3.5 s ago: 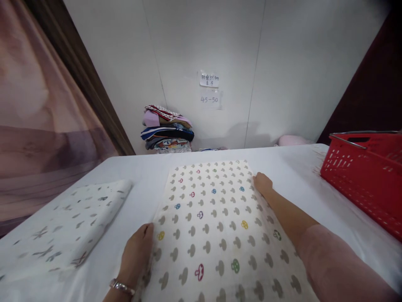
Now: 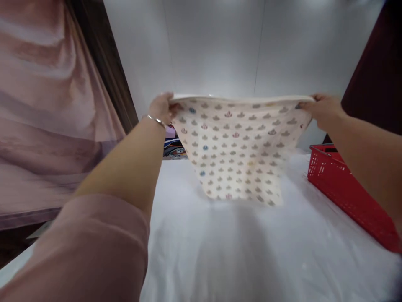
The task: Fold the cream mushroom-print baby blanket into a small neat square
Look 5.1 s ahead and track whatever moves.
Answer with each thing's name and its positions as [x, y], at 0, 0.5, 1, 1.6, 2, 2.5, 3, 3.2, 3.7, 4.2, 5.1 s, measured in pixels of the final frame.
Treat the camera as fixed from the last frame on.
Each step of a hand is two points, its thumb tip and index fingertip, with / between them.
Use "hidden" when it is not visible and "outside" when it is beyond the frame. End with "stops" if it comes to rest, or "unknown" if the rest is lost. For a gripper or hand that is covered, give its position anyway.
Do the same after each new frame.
cream mushroom-print baby blanket: [241, 148] [217, 183] [217, 210] stops
left hand: [172, 97]/[174, 99] [164, 198]/[166, 195] [157, 265]/[148, 275] [195, 280]/[196, 268] [210, 265]/[212, 263] [210, 262]/[211, 263] [212, 265]/[214, 264] [211, 261]/[215, 260] [215, 267]/[217, 264] [213, 258]/[214, 262] [216, 260]/[216, 261]
right hand: [310, 101]/[309, 109] [277, 197]/[273, 196] [292, 250]/[283, 246] [279, 270]/[265, 259] [256, 262]/[249, 256] [257, 257]/[249, 254] [257, 258]/[250, 259] [256, 253]/[249, 252] [260, 263]/[252, 263] [257, 255]/[247, 250] [254, 258]/[251, 260]

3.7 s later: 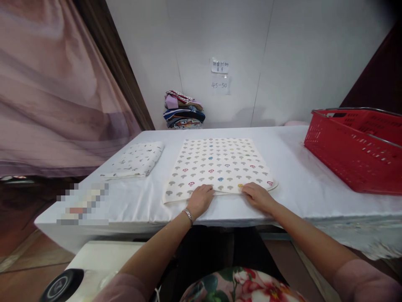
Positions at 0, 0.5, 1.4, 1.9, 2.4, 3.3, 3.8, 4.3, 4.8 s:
cream mushroom-print baby blanket: [219, 164] [218, 163] [218, 163] [218, 164] [218, 164] [217, 166] [217, 172] [218, 160] [218, 153]
left hand: [213, 196]/[215, 195] [212, 191]/[212, 194] [214, 193]/[215, 195] [216, 192]/[216, 194] [215, 195]/[216, 196] [169, 180]/[171, 175] [185, 147]/[182, 149] [186, 140]/[179, 141] [178, 170]/[172, 167]
right hand: [247, 194]/[242, 195] [246, 190]/[239, 188] [243, 192]/[241, 194] [247, 192]/[242, 194] [245, 195]/[239, 193] [271, 169]/[266, 166] [247, 147]/[249, 147] [246, 139]/[252, 136] [261, 167]/[264, 161]

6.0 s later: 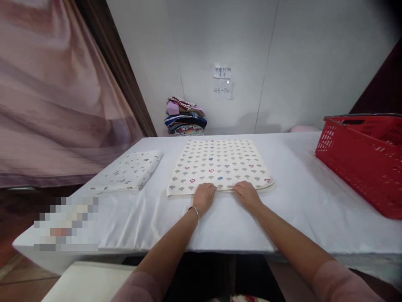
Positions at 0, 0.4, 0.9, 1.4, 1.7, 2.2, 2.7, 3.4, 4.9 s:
left hand: [214, 190]/[217, 190] [217, 193]/[221, 192] [220, 191]/[222, 193] [220, 189]/[221, 192] [217, 191]/[222, 192] [223, 190]/[223, 195] [220, 193]/[223, 192] [222, 192]/[223, 195] [220, 196]/[225, 196]
right hand: [235, 189]/[232, 189] [235, 189]/[231, 190] [234, 191]/[231, 192] [236, 190]/[233, 191] [236, 190]/[230, 189] [235, 190]/[232, 192] [234, 192]/[229, 192] [236, 194]/[233, 195] [219, 163]/[220, 160]

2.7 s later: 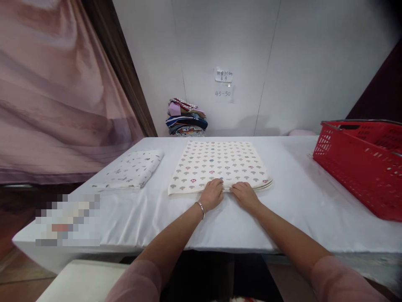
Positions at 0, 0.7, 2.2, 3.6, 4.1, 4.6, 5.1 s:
cream mushroom-print baby blanket: [220, 164] [220, 164] [218, 165] [224, 171] [218, 164] stops
right hand: [234, 192]/[230, 191] [236, 194]/[234, 195] [220, 164]/[220, 161] [206, 149]/[209, 147] [258, 167]/[259, 164] [281, 185]/[278, 182] [268, 178]/[267, 184]

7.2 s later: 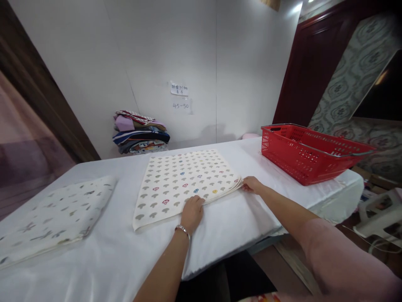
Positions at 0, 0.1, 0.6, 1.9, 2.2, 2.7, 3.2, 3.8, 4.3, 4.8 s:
cream mushroom-print baby blanket: [187, 178] [186, 178] [186, 178] [188, 179] [190, 178] [194, 176] stops
left hand: [199, 207]/[205, 202] [199, 207]/[206, 202] [199, 207]/[205, 203] [201, 207]/[207, 204] [201, 207]/[207, 203] [202, 207]/[206, 200] [168, 219]/[170, 215] [140, 225]/[143, 224] [136, 231]/[143, 227] [141, 229]/[146, 226]
right hand: [241, 181]/[241, 178] [241, 182]/[243, 175] [241, 182]/[239, 181] [236, 189]/[232, 189] [220, 202]/[216, 201] [207, 205]/[204, 205] stops

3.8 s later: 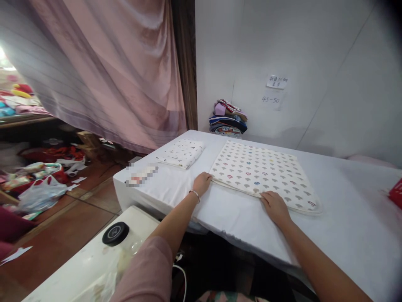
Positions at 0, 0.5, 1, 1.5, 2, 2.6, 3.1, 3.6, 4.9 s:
left hand: [211, 178]/[212, 178] [208, 179]/[212, 180] [211, 180]/[213, 181] [206, 181]/[207, 183] [207, 180]/[210, 179] [210, 180]/[212, 179] [208, 177]/[212, 177] [215, 177]/[218, 177] [231, 186]/[233, 189]

